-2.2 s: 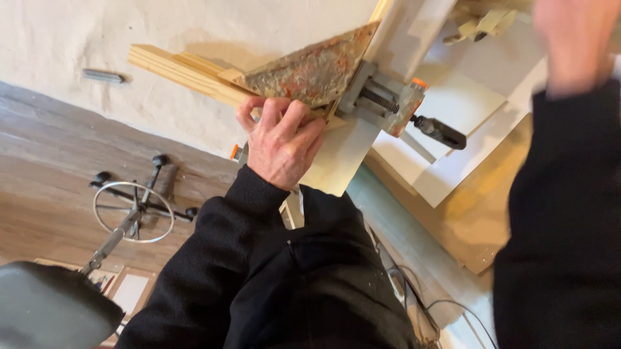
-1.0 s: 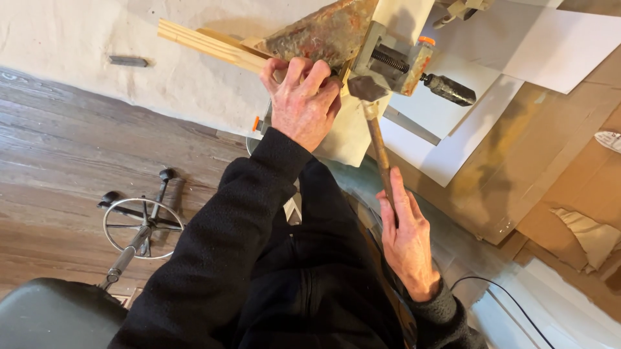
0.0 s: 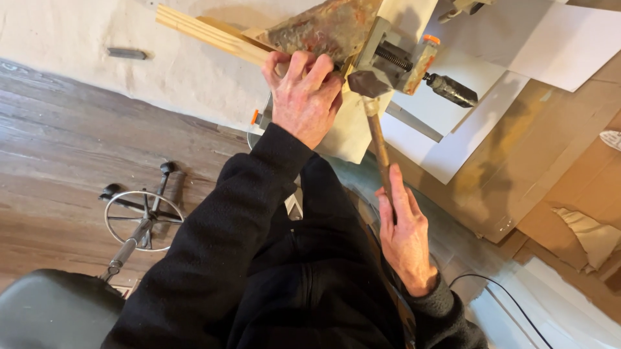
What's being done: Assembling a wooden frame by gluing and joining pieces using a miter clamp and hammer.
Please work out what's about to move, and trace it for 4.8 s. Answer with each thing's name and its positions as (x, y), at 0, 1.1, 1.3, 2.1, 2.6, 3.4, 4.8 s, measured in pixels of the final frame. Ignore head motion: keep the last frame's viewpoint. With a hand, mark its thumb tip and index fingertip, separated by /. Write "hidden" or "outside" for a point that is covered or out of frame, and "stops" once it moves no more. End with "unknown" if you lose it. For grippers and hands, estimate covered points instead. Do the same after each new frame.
hammer with wooden handle: (376, 133) (488, 160) (413, 150) (372, 141) (405, 134) (400, 137) hidden
left hand: (340, 93)/(333, 91) (339, 99)/(352, 25) (338, 96)/(359, 20) (332, 104)/(358, 27) (334, 97)/(356, 21) (333, 94)/(353, 18) (306, 174)/(279, 158)
right hand: (382, 199)/(394, 166) (428, 228)/(430, 212) (403, 224)/(402, 210) (382, 202)/(385, 191) (392, 203)/(396, 192) (386, 199)/(391, 185) unknown

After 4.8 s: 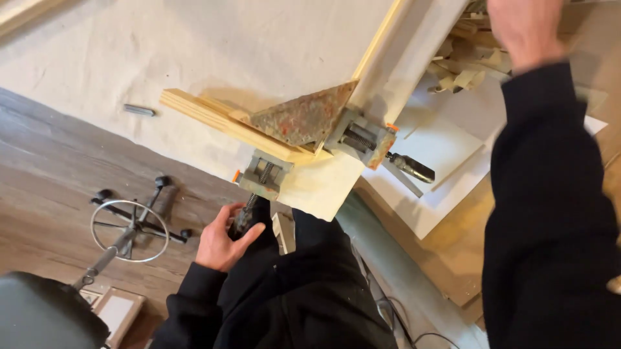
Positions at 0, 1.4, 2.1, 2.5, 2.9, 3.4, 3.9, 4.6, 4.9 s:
mottled triangular weight: (306, 114) (306, 114) (306, 114) (306, 114) (306, 114) (307, 122) (247, 69) stops
joined L-shaped wooden frame piece: (367, 58) (367, 58) (367, 58) (367, 58) (367, 58) (367, 58) (346, 90) (294, 97) (244, 105)
black clamp screw handle: (412, 168) (412, 170) (406, 167) (407, 174) (400, 182) stops
black clamp screw handle: (242, 221) (233, 230) (232, 233) (231, 235) (228, 238) (223, 242) stops
left hand: (259, 229)/(241, 208) (243, 228)/(236, 218) (242, 236)/(229, 227) (225, 219)/(238, 216) (287, 156)/(258, 111) (293, 157)/(276, 101) (273, 136)/(258, 96) (157, 183)/(119, 123) (63, 203)/(17, 143)

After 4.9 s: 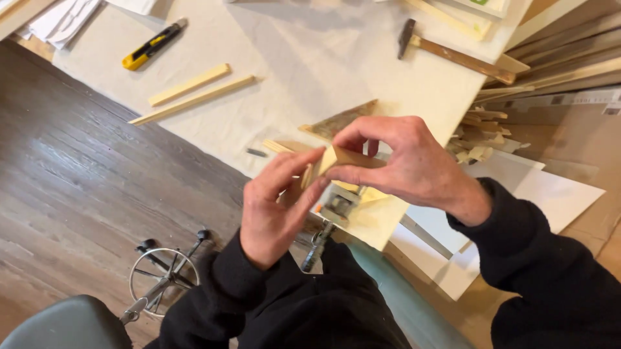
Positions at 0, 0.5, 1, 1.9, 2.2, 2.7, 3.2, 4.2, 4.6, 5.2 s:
joined L-shaped wooden frame piece: (340, 157) (190, 135) (136, 98) (211, 68) stops
long wooden strip: (192, 100) (192, 100) (220, 114) (254, 108) stops
short wooden strip: (190, 84) (190, 84) (229, 97) (250, 99) stops
yellow and black utility knife: (153, 45) (153, 45) (153, 45) (153, 45) (153, 45) (185, 56) (371, 271) (387, 248) (377, 248) (379, 248)
left hand: (324, 182)/(320, 147) (136, 201)/(116, 185) (95, 159)/(77, 146) (194, 144)/(182, 135) (186, 134)/(169, 118) (181, 87)/(175, 64) (342, 258)/(357, 235) (354, 206)/(371, 191) stops
right hand: (339, 184)/(336, 154) (255, 101)/(252, 97) (212, 124)/(205, 122) (242, 174)/(234, 164) (244, 182)/(238, 174) (261, 189)/(255, 167) (365, 252)/(379, 232) (385, 228)/(393, 211) stops

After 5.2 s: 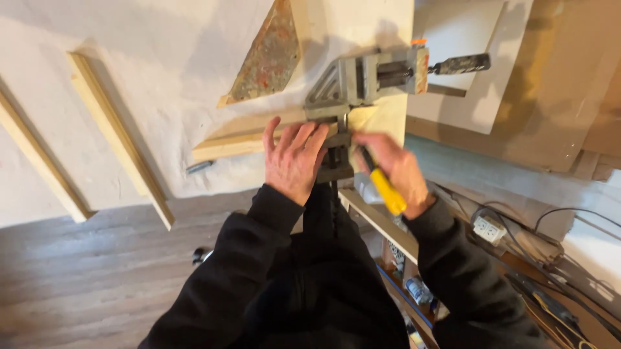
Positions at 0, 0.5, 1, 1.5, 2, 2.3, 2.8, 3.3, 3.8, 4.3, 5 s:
long wooden strip: (123, 139) (123, 139) (123, 139) (123, 139) (123, 139) (123, 139) (123, 139) (123, 139) (120, 141) (51, 204) outside
short wooden strip: (110, 136) (110, 136) (110, 136) (110, 136) (110, 136) (110, 136) (110, 136) (110, 136) (110, 136) (110, 136) (27, 252)
yellow and black utility knife: (380, 178) (379, 189) (390, 171) (397, 157) (427, 177) (348, 209) (103, 194) outside outside stops
left hand: (321, 154)/(324, 129) (321, 154)/(325, 128) (319, 156)/(323, 129) (319, 155)/(323, 130) (316, 166)/(311, 129) (283, 243)/(277, 227) (116, 331)/(138, 330) (150, 307)/(155, 319) (144, 171)/(127, 172) (79, 231)/(66, 216) (72, 323)/(16, 320)
right hand: (366, 152)/(366, 131) (365, 153)/(366, 136) (368, 150)/(364, 133) (368, 149)/(369, 132) (382, 174)/(376, 161) (325, 219)/(309, 208) (83, 238)/(78, 228) (3, 236)/outside (159, 179)/(153, 169) (133, 166)/(137, 157) (49, 252)/(36, 231)

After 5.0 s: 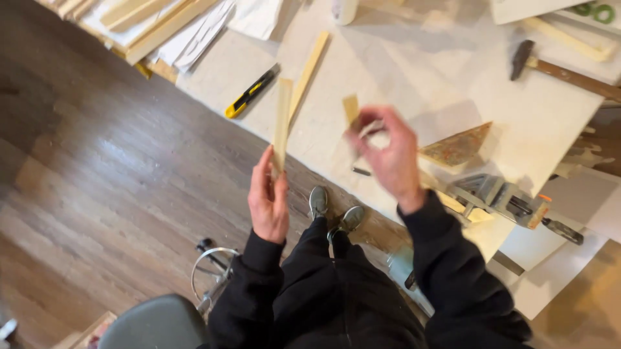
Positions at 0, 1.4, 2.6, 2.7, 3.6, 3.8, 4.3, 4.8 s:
long wooden strip: (281, 131) (379, 232) (387, 243) (387, 242) (386, 251) (390, 260) (338, 233) (237, 205)
short wooden strip: (353, 121) (424, 221) (433, 232) (432, 231) (434, 259) (432, 270) (371, 241) (265, 200)
left hand: (282, 176)/(271, 148) (389, 238)/(407, 215) (401, 250)/(418, 227) (401, 250)/(419, 228) (396, 272)/(415, 241) (399, 280)/(420, 245) (394, 246)/(413, 226) (287, 198)/(291, 173)
right hand: (346, 130)/(356, 117) (460, 216)/(466, 191) (465, 225)/(477, 214) (464, 223)/(474, 212) (470, 280)/(477, 223) (466, 287)/(471, 239) (407, 252)/(417, 208) (379, 129)/(370, 143)

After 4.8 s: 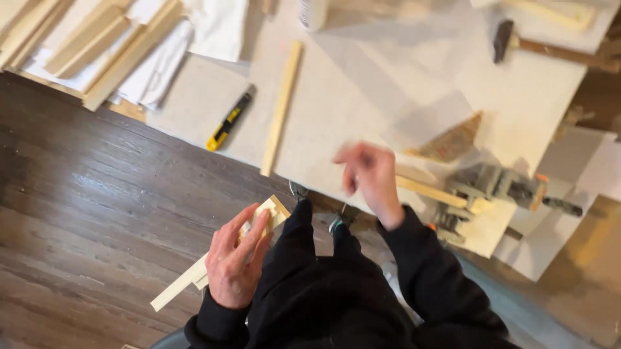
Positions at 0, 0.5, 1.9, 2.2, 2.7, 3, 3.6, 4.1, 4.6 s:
long wooden strip: (213, 260) (177, 266) (277, 280) (286, 294) (283, 294) (282, 294) (283, 291) (282, 289) (259, 294)
short wooden strip: (243, 247) (212, 250) (313, 273) (324, 287) (322, 287) (321, 286) (322, 286) (322, 285) (295, 284)
white glue bottle: (311, 13) (324, 12) (603, 207) (595, 231) (591, 231) (591, 229) (592, 234) (571, 203) (452, 97)
left hand: (267, 238)/(266, 214) (236, 235)/(231, 209) (346, 261)/(354, 239) (364, 273)/(371, 251) (362, 273)/(371, 250) (361, 274)/(369, 250) (360, 274)/(370, 251) (356, 275)/(369, 253) (329, 268)/(333, 244)
right hand: (350, 151)/(343, 166) (347, 12)/(309, 9) outside/(550, 147) (620, 201)/(538, 153) (606, 196)/(536, 148) (601, 196)/(537, 145) (597, 198)/(532, 158) (576, 183)/(528, 138) (431, 103)/(446, 51)

